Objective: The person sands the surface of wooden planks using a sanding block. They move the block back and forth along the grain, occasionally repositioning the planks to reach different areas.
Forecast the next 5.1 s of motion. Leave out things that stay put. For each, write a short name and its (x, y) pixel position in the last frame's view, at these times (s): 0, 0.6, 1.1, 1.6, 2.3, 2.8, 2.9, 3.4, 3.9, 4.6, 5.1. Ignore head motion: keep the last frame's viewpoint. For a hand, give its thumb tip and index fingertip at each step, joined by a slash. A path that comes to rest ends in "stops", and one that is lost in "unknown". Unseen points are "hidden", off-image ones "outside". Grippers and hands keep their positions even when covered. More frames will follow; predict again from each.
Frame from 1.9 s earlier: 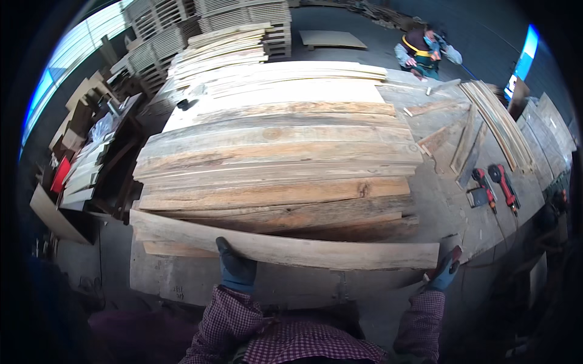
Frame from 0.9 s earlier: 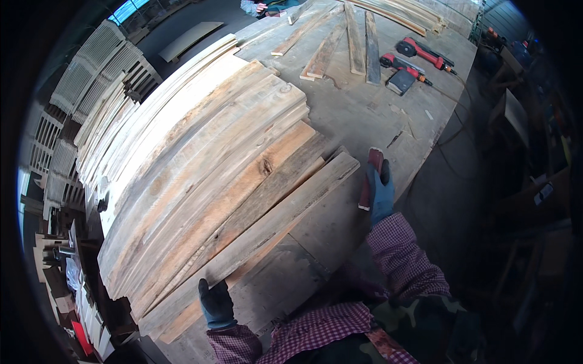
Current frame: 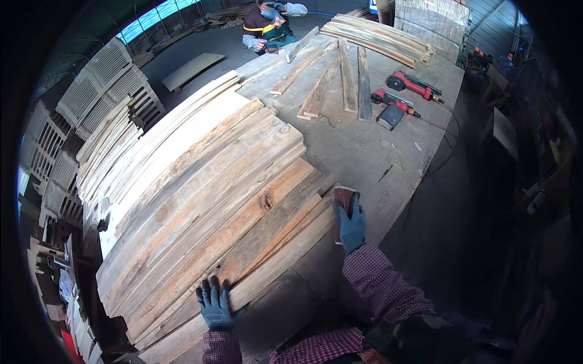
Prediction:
long grey-brown wooden plank: (260, 278) (263, 275) (261, 280) (264, 279) (271, 291) (271, 290) (267, 297) (279, 294) (282, 292) (273, 301) (276, 302)
maroon sanding block: (343, 209) (359, 181) (345, 210) (374, 194) (364, 195) (367, 209) (366, 203) (366, 219) (374, 198) (365, 205) (367, 204)
left hand: (246, 306)/(224, 281) (249, 301)/(228, 277) (246, 305)/(225, 282) (240, 302)/(222, 289) (248, 314)/(246, 300) (249, 315)/(247, 299) (248, 316)/(243, 301) (273, 317)/(252, 297) (275, 316)/(253, 298) (277, 316)/(251, 298) (286, 314)/(261, 297)
right hand: (336, 207)/(358, 194) (357, 172)/(369, 164) (340, 204)/(356, 192) (373, 177)/(379, 176) (360, 197)/(372, 182) (364, 208)/(373, 194) (362, 200)/(372, 185) (363, 227)/(370, 208) (370, 198)/(374, 183) (359, 214)/(367, 195) (363, 214)/(371, 192)

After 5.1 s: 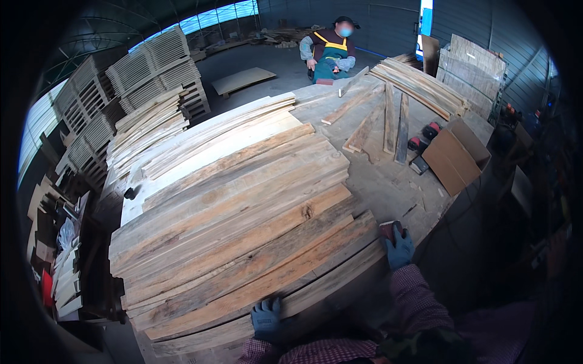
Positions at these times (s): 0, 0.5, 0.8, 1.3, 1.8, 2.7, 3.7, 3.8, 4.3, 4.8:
long grey-brown wooden plank: (290, 305) (287, 308) (294, 308) (299, 307) (297, 309) (302, 307) stops
maroon sanding block: (390, 234) (389, 237) (388, 233) (354, 262) (393, 230) (394, 244) (363, 274) (377, 258) stops
left hand: (296, 318)/(276, 297) (274, 330)/(254, 306) (247, 342)/(233, 325) (249, 344)/(234, 326) stops
right hand: (385, 242)/(395, 224) (381, 245)/(391, 226) (379, 240)/(391, 221) (347, 271)/(356, 253) (387, 237)/(397, 223) (387, 250)/(398, 235) (359, 282)/(365, 261) (369, 268)/(378, 250) (371, 272)/(383, 251) (371, 272)/(378, 252)

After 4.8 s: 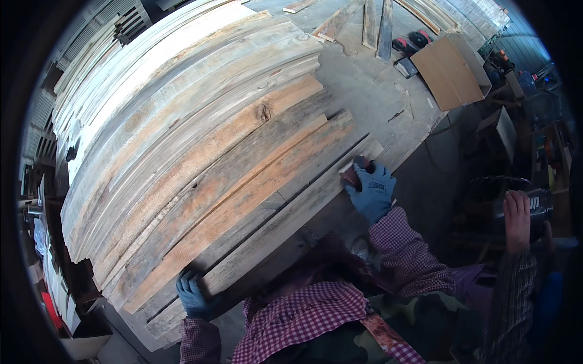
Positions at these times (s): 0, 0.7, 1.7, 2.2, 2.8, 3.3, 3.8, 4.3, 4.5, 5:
maroon sanding block: (356, 174) (354, 155) (301, 216) (350, 160) (361, 156) (301, 210) (360, 144) (314, 178) (358, 141) (290, 202)
right hand: (348, 187)/(356, 163) (345, 153)/(353, 137) (291, 226)/(283, 206) (341, 153)/(335, 141) (357, 147)/(353, 138) (289, 216)/(281, 202) (355, 136)/(354, 125) (303, 174)/(299, 163) (354, 133)/(352, 123) (272, 209)/(270, 196)

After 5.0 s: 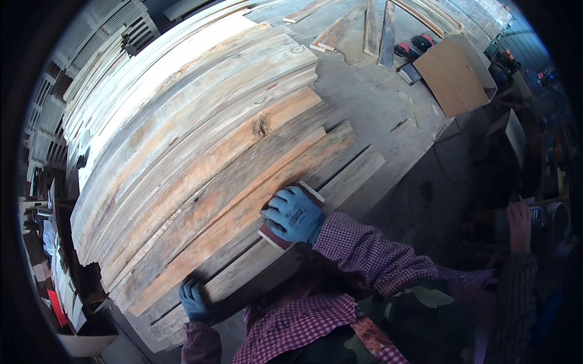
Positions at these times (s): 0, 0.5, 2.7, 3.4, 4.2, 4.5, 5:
long grey-brown wooden plank: (264, 250) (271, 243) (252, 265) (250, 267) (271, 255) (268, 265) (260, 269)
maroon sanding block: (290, 217) (363, 150) (235, 258) (233, 260) (234, 261) (231, 269) (291, 227)
left hand: (223, 299)/(199, 282) (221, 301)/(198, 284) (226, 299)/(201, 280) (229, 297)/(203, 281) (252, 269)/(221, 241) (246, 280)/(221, 252) (312, 238)/(307, 214)
right hand: (272, 223)/(270, 210) (357, 141)/(357, 132) (216, 260)/(217, 249) (216, 262)/(215, 251) (307, 214)/(304, 204) (320, 197)/(319, 187) (327, 187)/(319, 172)

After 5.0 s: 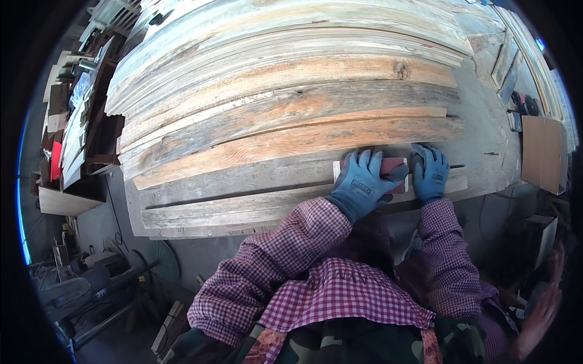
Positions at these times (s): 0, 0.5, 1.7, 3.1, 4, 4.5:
long grey-brown wooden plank: (305, 199) (321, 200) (294, 197) (313, 203) stops
maroon sanding block: (372, 176) (267, 194) (353, 184) (272, 210) (271, 206) (282, 198)
left hand: (383, 198)/(394, 173) (283, 214)/(291, 186) (357, 200)/(373, 182) (282, 223)/(297, 204) (285, 226)/(290, 197) (295, 219)/(302, 191)

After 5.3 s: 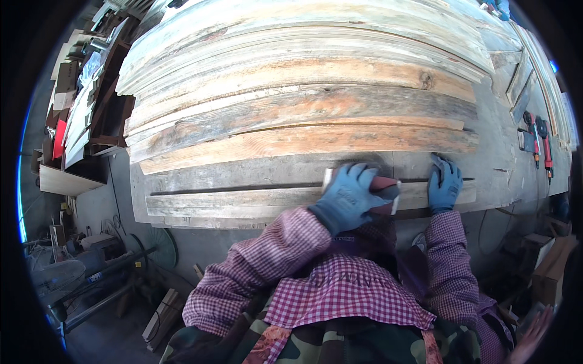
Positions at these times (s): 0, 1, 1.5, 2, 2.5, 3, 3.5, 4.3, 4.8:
long grey-brown wooden plank: (314, 197) (335, 205) (315, 195) (333, 190) (319, 193) (320, 194) (339, 187) (335, 190) (322, 195)
maroon sanding block: (364, 190) (365, 186) (359, 181) (395, 196) (322, 200) (435, 197) (280, 200) (305, 206) (360, 200)
left hand: (368, 216)/(386, 197) (332, 208)/(330, 170) (254, 213)/(238, 179) (269, 208)/(255, 172) (249, 209)/(235, 176) (249, 208)/(235, 176) (240, 206)/(227, 176) (243, 205)/(230, 175) (245, 209)/(231, 178)
right hand: (433, 172)/(436, 157) (384, 198)/(392, 162) (352, 205)/(348, 166) (391, 218)/(388, 184) (325, 222)/(313, 193) (427, 220)/(426, 188) (289, 222)/(274, 192) (315, 225)/(301, 194) (366, 223)/(354, 190)

